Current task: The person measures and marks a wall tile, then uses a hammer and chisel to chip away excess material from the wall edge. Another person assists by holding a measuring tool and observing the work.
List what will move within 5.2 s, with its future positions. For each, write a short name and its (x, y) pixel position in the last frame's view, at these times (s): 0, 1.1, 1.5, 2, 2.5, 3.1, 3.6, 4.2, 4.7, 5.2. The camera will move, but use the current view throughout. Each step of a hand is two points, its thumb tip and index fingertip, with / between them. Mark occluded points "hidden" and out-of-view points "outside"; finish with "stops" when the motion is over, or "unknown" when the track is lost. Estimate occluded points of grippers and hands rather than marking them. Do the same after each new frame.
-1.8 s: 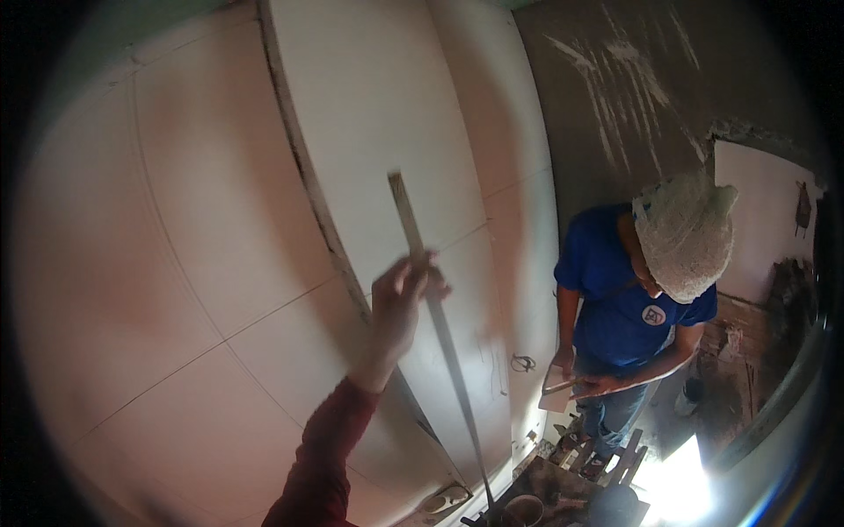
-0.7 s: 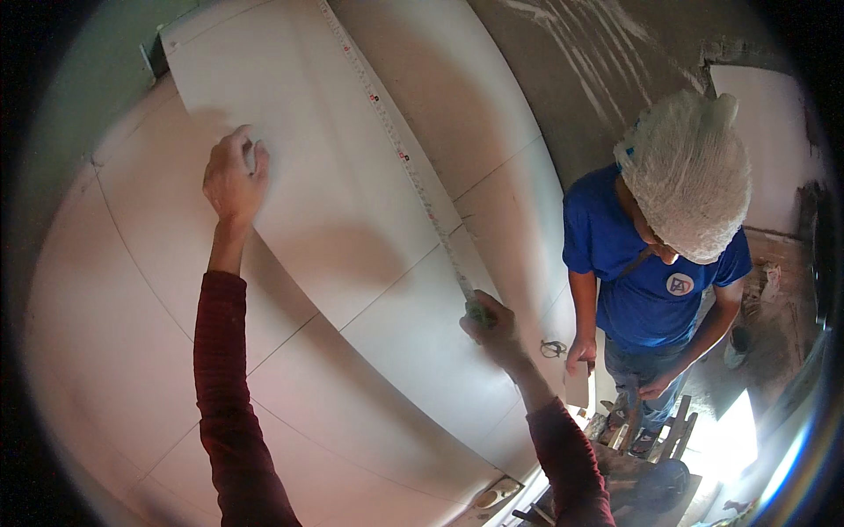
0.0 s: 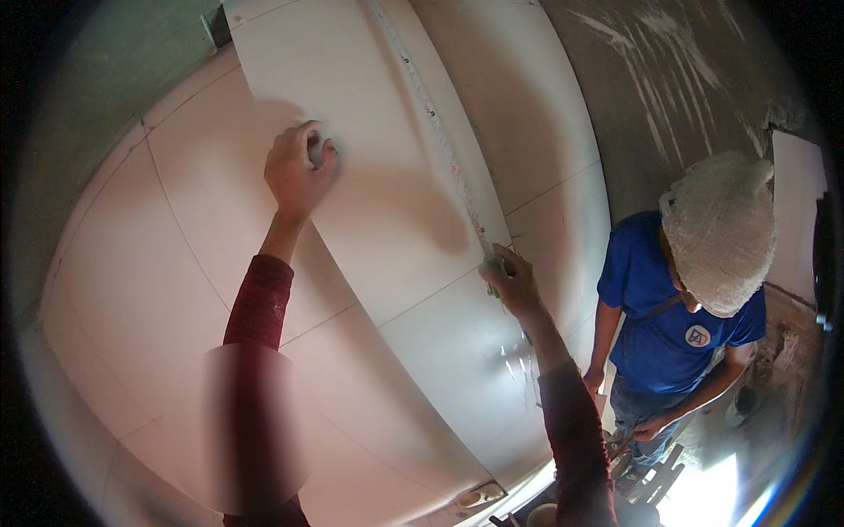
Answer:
green tape measure: (497, 269) (505, 296) (514, 303) (504, 362) outside (548, 483) (548, 408) (551, 324) (535, 288) (529, 286)
left hand: (326, 142)/(319, 127) (322, 218)/(310, 201) (330, 220)/(320, 205) (308, 221)/(295, 202) (288, 186)/(280, 163) (343, 213)/(333, 190) (331, 220)/(321, 199) (350, 230)/(343, 209) (364, 236)/(354, 219) (360, 231)/(352, 213)
right hand: (480, 268)/(485, 265) (488, 304)/(492, 294) (495, 310)/(500, 295) (486, 375)/(501, 341) outside/(498, 524) (531, 491)/(544, 473) (534, 414)/(544, 395) (540, 330)/(541, 315) (526, 291)/(527, 277) (520, 291)/(521, 276)

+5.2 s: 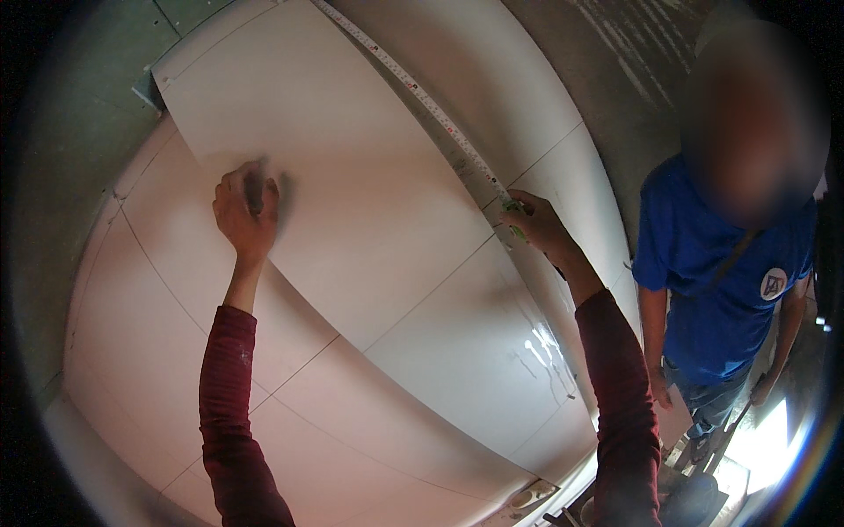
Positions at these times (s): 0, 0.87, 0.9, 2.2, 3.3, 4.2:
green tape measure: (514, 211) (519, 215) (518, 215) (508, 213) (502, 224) (485, 226)
left hand: (269, 182)/(255, 164) (264, 176)/(249, 162) (264, 175)/(249, 161) (265, 163)/(254, 143) (276, 161)/(263, 140) (258, 158)/(241, 137)
right hand: (501, 218)/(502, 202) (504, 219)/(505, 201) (504, 219)/(506, 201) (494, 222)/(501, 201) (484, 228)/(501, 199) (465, 230)/(488, 199)

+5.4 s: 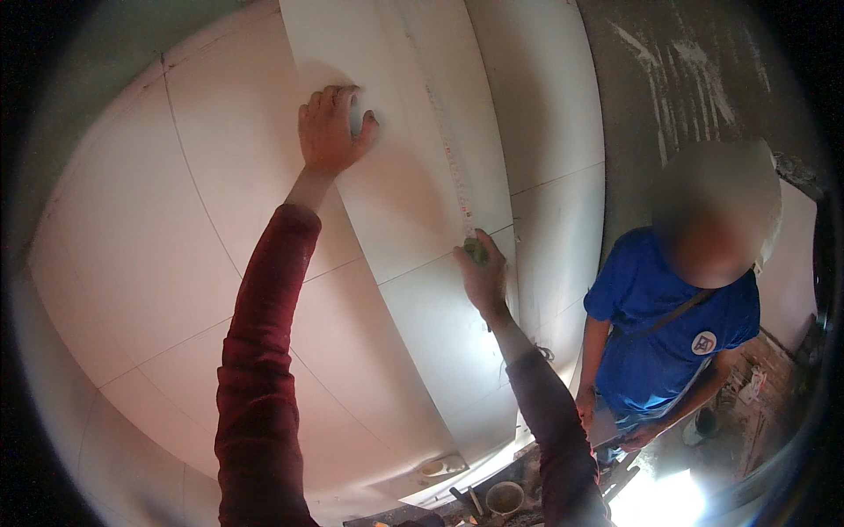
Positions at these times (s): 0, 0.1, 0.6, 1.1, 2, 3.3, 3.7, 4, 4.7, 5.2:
green tape measure: (475, 250) (467, 253) (480, 266) (492, 374) outside hidden (464, 514) (467, 519) outside outside
left hand: (366, 113)/(357, 93) (369, 110)/(361, 90) (409, 77)/(402, 55) (432, 50)/(411, 38) (472, 445)/(468, 450) (457, 452)/(471, 442) (467, 436)/(480, 430) (475, 443)/(485, 436) (498, 464)/(505, 461) (504, 479)/(511, 477)
right hand: (456, 250)/(473, 232) (449, 257)/(463, 238) (468, 266)/(472, 252) (474, 380)/(484, 356) outside/(485, 526) (486, 490)/(494, 470) (464, 513)/(474, 498) (457, 521)/(468, 502) outside/(491, 516) outside

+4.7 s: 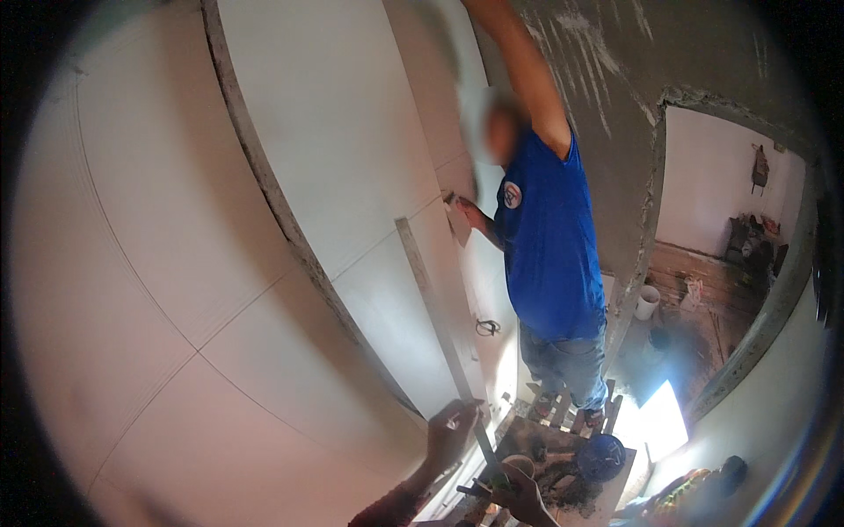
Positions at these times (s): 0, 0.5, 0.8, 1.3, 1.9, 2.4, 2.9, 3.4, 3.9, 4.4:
green tape measure: (501, 482) (513, 496) (513, 498) (512, 483) (526, 491) (531, 495) (549, 510) stops
left hand: (475, 407)/(480, 404) (489, 422)/(494, 420) (487, 432)/(491, 430) (507, 471)/(506, 474) (521, 483)/(521, 483) (525, 481)/(524, 483) (542, 491)/(537, 499) (556, 502)/(557, 503) (540, 509)/(541, 509) (554, 518)/(554, 514)
right hand: (491, 492)/(498, 468) (506, 497)/(507, 480) (507, 492)/(505, 479) (504, 489)/(512, 469) (518, 498)/(531, 475) (524, 503)/(541, 479) (541, 516)/(559, 497) (551, 518)/(569, 502) (548, 520)/(572, 503) (552, 526)/(577, 509)

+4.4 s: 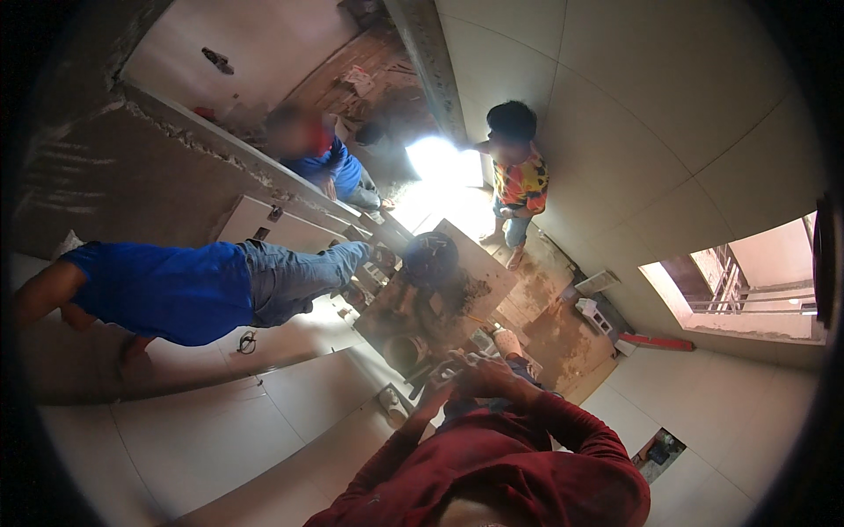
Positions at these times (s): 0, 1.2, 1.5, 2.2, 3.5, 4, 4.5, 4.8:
green tape measure: (451, 373) hidden hidden hidden hidden (470, 376) (496, 311) (508, 294)
left hand: (458, 373)/(457, 364) (452, 388)/(447, 378) (444, 379)/(440, 373) (438, 405)/(435, 398) (452, 392)/(448, 384) (465, 379)/(461, 366) (489, 303)/(501, 303) (486, 326)/(481, 323)
right hand: (461, 386)/(455, 354) (448, 398)/(432, 369) (440, 390)/(426, 364) (439, 415)/(419, 392) (465, 396)/(457, 386) (511, 358)/(514, 357) (514, 330)/(516, 327) (518, 286)/(520, 286)

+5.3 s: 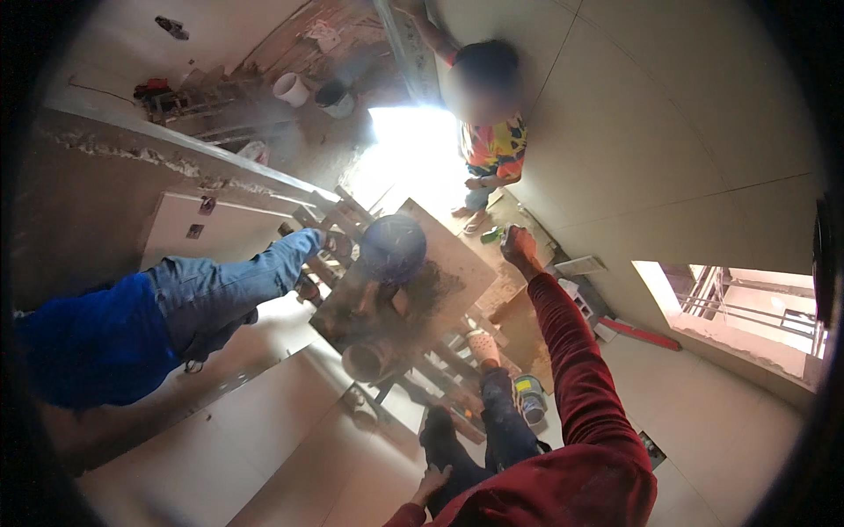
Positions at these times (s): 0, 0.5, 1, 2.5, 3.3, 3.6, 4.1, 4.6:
dark-handled hammer: (386, 387) (386, 387) (386, 387) (386, 387) (386, 387) (386, 387) (388, 389) (405, 399)
pale slim chisel: (388, 377) (388, 377) (388, 377) (388, 377) (388, 377) (388, 377) (387, 378) (400, 398)
left hand: (451, 465)/(432, 464) (487, 457)/(483, 451) (518, 446)/(499, 426) (467, 462)/(446, 452) (466, 448)/(445, 441) (426, 430)/(414, 427) (389, 384)/(384, 378) (399, 408)/(395, 401)
right hand: (502, 235)/(508, 235) (516, 223)/(518, 224) (514, 222)/(516, 216) (535, 384)/(536, 385) (497, 420)/(503, 388) (446, 394)/(448, 388) (394, 378)/(395, 381) (408, 387)/(411, 388)

